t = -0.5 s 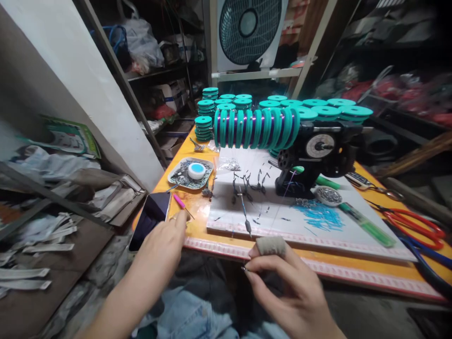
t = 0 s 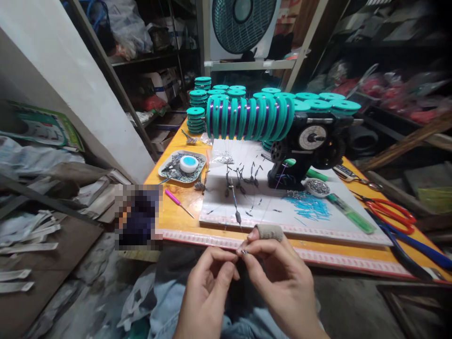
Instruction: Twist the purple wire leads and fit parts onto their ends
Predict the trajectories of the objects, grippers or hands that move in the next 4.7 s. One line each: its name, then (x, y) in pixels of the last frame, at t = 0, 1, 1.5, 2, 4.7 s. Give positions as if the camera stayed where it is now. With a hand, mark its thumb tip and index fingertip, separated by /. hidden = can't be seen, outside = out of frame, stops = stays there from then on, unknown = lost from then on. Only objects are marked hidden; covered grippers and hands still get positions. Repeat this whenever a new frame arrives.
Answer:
blue-handled pliers: (406, 250) (406, 250) (406, 250) outside (407, 237)
purple wire lead with dark weight: (238, 218) (227, 219) (226, 215) (225, 212) (196, 216)
left hand: (235, 261)/(236, 265) (253, 303)/(245, 309) unknown
right hand: (247, 254)/(245, 255) (249, 261)/(235, 258) (296, 237)/(287, 209) (427, 268)/(439, 240) unknown

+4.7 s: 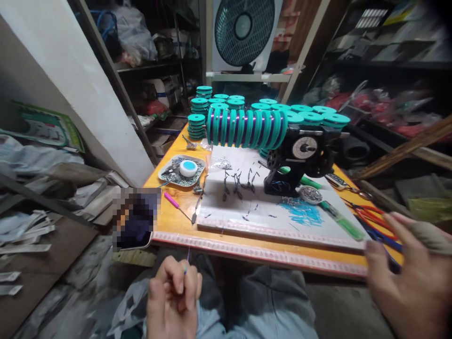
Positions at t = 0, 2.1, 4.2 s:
purple wire lead with dark weight: (194, 218) (227, 207) (222, 216)
left hand: (155, 273)/(180, 296) (171, 256)/(185, 282) (216, 272)/(202, 259)

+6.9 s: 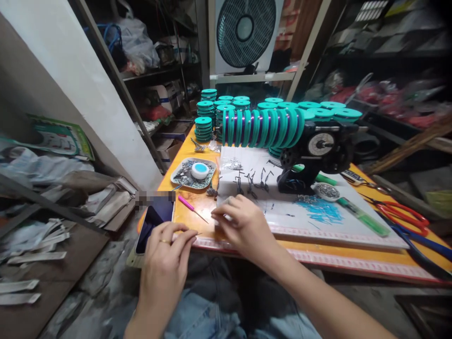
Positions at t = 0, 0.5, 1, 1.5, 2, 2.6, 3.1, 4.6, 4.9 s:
purple wire lead with dark weight: hidden (246, 197) (235, 211) (247, 211) (240, 215) (240, 214) (238, 212) (235, 214) (234, 213)
small blue sleeve: hidden hidden hidden (311, 238) (283, 261) (281, 262) (278, 263) stops
left hand: (192, 238)/(197, 234) (276, 275)/(282, 243) (272, 257)/(280, 259) (277, 254)/(278, 242) (272, 260)/(278, 269) (270, 265)/(270, 271) (266, 266)/(275, 271) stops
right hand: (216, 214)/(216, 218) (285, 254)/(277, 260) (338, 230)/(326, 224) (324, 243)/(309, 236) (304, 259)/(298, 256) (272, 287)/(271, 291) (292, 265)/(289, 260) (283, 256)/(277, 263) (281, 258)/(279, 267)

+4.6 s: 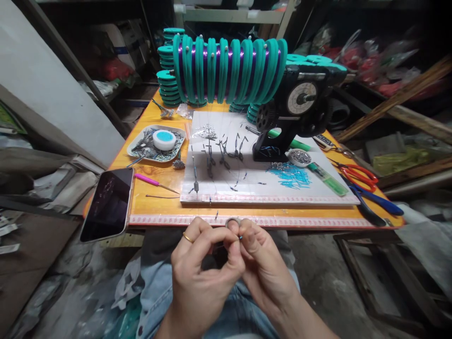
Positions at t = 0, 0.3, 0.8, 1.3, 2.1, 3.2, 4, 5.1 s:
purple wire lead with dark weight: (196, 186) (195, 186) (193, 182) (198, 179) (199, 173) (204, 176) (200, 183) (203, 180)
small blue sleeve: (240, 238) (240, 238) (233, 234) (227, 230) hidden hidden (231, 238) (236, 238)
left hand: (229, 240)/(238, 243) (227, 239)/(237, 245) (228, 237)/(243, 232) (218, 235)/(224, 238) (214, 230)/(224, 238) (220, 225)/(224, 225) (218, 240)/(225, 242) (223, 241)/(231, 243)
right hand: (244, 228)/(239, 235) (243, 230)/(241, 239) (238, 232)/(238, 239) (227, 231)/(232, 229) (224, 230)/(229, 233) (309, 150)/(305, 152) (246, 229)/(243, 232) (242, 237)/(243, 227)

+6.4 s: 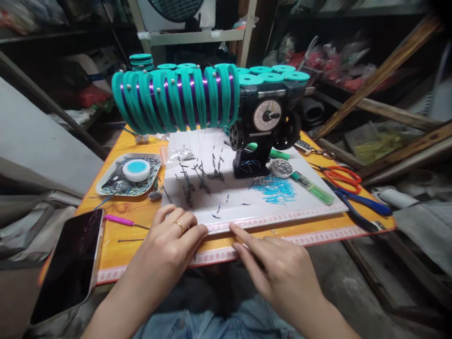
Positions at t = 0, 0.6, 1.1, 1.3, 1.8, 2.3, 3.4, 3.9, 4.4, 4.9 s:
purple wire lead with dark weight: (168, 197) (177, 194) (174, 197) (174, 198) (175, 199) (186, 221) (166, 242) (160, 250) (167, 245) (160, 244)
small blue sleeve: hidden hidden hidden hidden hidden hidden (166, 292) (149, 301) hidden hidden
left hand: (203, 233)/(207, 234) (212, 236)/(215, 235) (204, 234)/(211, 232) (203, 233)/(209, 233) (201, 233)/(209, 233) (194, 255)/(205, 253) (164, 293)/(156, 289) (144, 300)/(131, 299) (169, 291)/(172, 294) (166, 301)/(171, 304)
right hand: (241, 244)/(232, 223) (264, 243)/(256, 222) (265, 243)/(256, 223) (264, 244)/(256, 222) (264, 243)/(257, 221) (222, 265)/(209, 245) (180, 290)/(169, 298) (163, 293)/(148, 307) (172, 288)/(162, 293) (255, 209)/(256, 198)

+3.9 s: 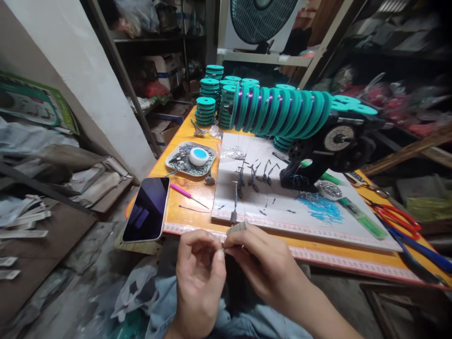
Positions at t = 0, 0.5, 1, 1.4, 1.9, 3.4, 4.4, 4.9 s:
purple wire lead with dark weight: (234, 217) (238, 216) (233, 213) (241, 213) (263, 210) (271, 205) (256, 214) (292, 210)
left hand: (217, 249)/(213, 242) (234, 250)/(235, 254) (242, 253)/(234, 261) (251, 250)/(248, 255) (280, 246)/(277, 255) (280, 236)/(277, 244) (290, 243)/(285, 253) (312, 255)/(303, 263)
right hand: (234, 248)/(225, 253) (248, 244)/(233, 248) (313, 213)/(317, 204) (313, 307)/(305, 294) (348, 277)/(351, 256) (287, 245)/(281, 247) (305, 249)/(299, 248) (358, 286)/(322, 265)

